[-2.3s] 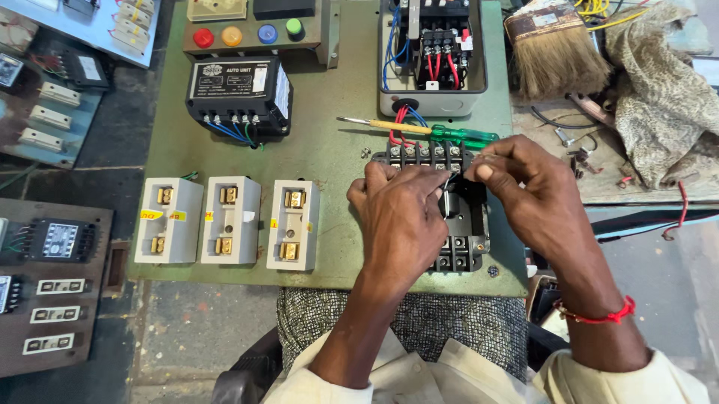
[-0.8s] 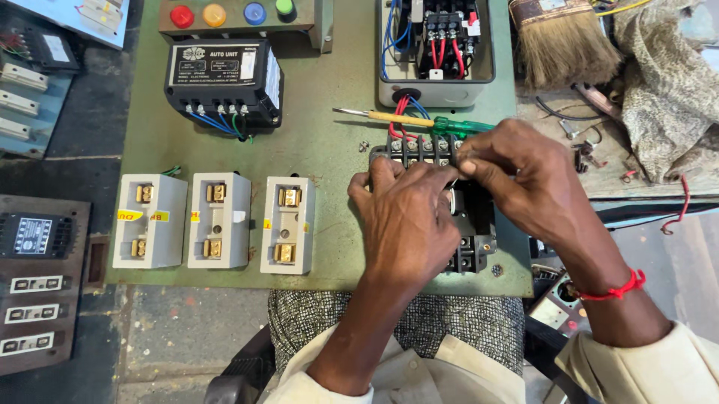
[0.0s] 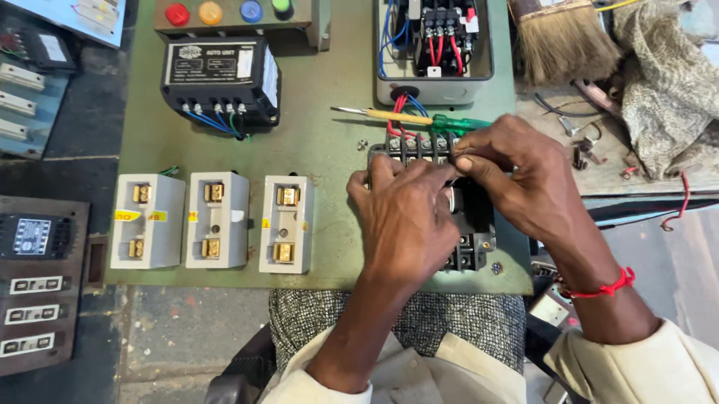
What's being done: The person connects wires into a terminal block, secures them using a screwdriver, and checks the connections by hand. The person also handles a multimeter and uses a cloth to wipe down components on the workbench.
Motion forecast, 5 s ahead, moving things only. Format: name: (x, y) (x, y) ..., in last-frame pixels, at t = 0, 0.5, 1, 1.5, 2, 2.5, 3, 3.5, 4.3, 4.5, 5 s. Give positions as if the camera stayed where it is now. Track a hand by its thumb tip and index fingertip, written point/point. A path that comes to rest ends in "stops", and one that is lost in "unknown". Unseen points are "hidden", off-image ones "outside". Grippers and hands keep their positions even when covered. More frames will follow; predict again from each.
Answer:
small brown sandpaper piece: (460, 156) (514, 151) (491, 168) (472, 168) (464, 165) (473, 171) (460, 165) (457, 160) (466, 180) stops
left hand: (440, 200)/(452, 170) (456, 190)/(449, 173) (451, 192)/(455, 178) (450, 189)/(454, 177) (452, 191)/(453, 183) (455, 189)/(453, 187) (451, 190)/(455, 179) (453, 186)/(457, 170) stops
right hand: (467, 164)/(466, 152) (512, 150)/(510, 144) (484, 171)/(488, 141) (479, 164)/(474, 154) (473, 157)/(469, 148) (477, 157)/(473, 152) (470, 158)/(465, 149) (469, 157)/(463, 148) (482, 182)/(468, 173) (489, 179)/(472, 176) (493, 183)/(473, 179)

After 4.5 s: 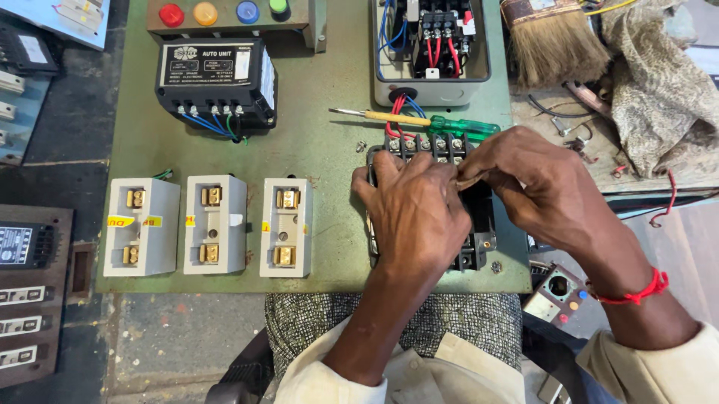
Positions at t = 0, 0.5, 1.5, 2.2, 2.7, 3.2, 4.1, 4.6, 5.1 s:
small brown sandpaper piece: (469, 181) (469, 184) (469, 178) (487, 165) (486, 166) (484, 166) (479, 160) (492, 163) (498, 178)
right hand: (490, 179)/(473, 176) (494, 182)/(475, 179) (488, 178)/(471, 171) (501, 167)/(493, 160) (482, 169)/(479, 154) (484, 164)/(483, 152) (480, 156)/(482, 155) (492, 159)/(496, 153) (502, 184)/(497, 183)

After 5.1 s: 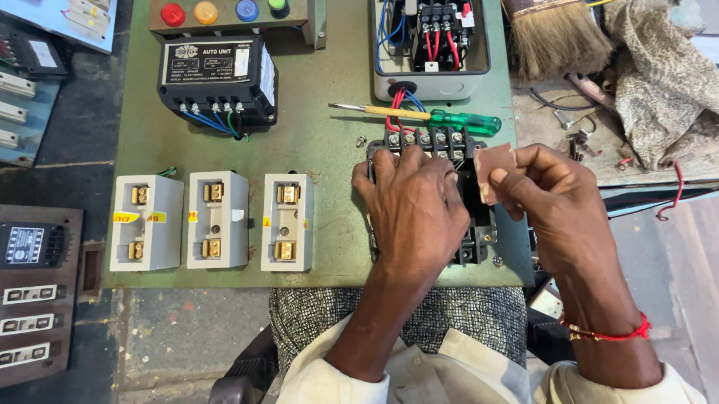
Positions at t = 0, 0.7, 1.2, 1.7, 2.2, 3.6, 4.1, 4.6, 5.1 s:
small brown sandpaper piece: (494, 168) (494, 166) (461, 159) (461, 156) (460, 159) (461, 152) (466, 146) (479, 153) (470, 145)
right hand: (498, 173)/(494, 173) (495, 176)/(504, 128) (464, 161)/(463, 151) (461, 162)/(463, 153) (458, 162)/(460, 152) (458, 159)/(463, 148) (469, 149)/(469, 140) (482, 139)/(477, 138) (459, 145)/(460, 144)

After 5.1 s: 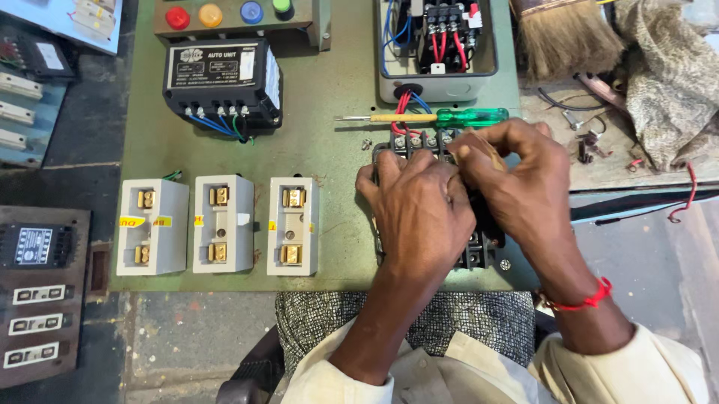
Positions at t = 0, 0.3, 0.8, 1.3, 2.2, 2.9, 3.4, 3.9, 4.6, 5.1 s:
small brown sandpaper piece: (477, 149) (480, 154) (491, 161) (481, 145) (546, 148) (500, 165) (486, 172) (480, 174) stops
right hand: (467, 148)/(468, 148) (470, 154)/(472, 147) (478, 164)/(483, 158) (469, 146)/(481, 152) (549, 140)/(575, 111) (502, 170)/(498, 168) (495, 167)/(489, 176) (482, 165)/(482, 184) (488, 159)/(480, 173) (483, 158)/(476, 179)

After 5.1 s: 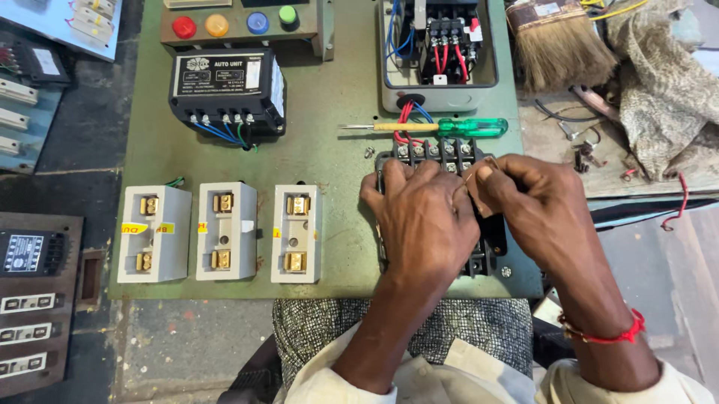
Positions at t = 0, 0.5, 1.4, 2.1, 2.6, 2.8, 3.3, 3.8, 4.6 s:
small brown sandpaper piece: (480, 186) (478, 184) (476, 173) (472, 177) (474, 178) (475, 178) (477, 178) (500, 187) (489, 193)
right hand: (483, 166)/(477, 186) (480, 166)/(475, 176) (481, 175)/(474, 177) (476, 178)/(469, 175) (480, 181)/(471, 180) (482, 179)/(473, 177) (481, 176)/(471, 174) (505, 170)/(496, 162) (507, 197)/(483, 170)

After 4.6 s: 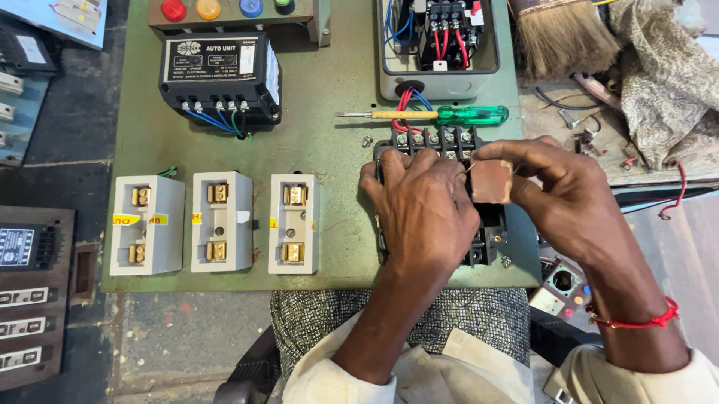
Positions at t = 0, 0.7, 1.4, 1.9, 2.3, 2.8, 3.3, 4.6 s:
small brown sandpaper piece: (491, 182) (488, 162) (486, 165) (483, 165) (487, 165) (477, 155) (487, 163) (467, 135)
right hand: (509, 186)/(486, 158) (482, 162)/(478, 157) (480, 171)/(472, 161) (470, 166)/(472, 160) (468, 166)/(469, 160) (469, 165)/(469, 156) (469, 169)/(470, 158) (469, 153)/(475, 142)

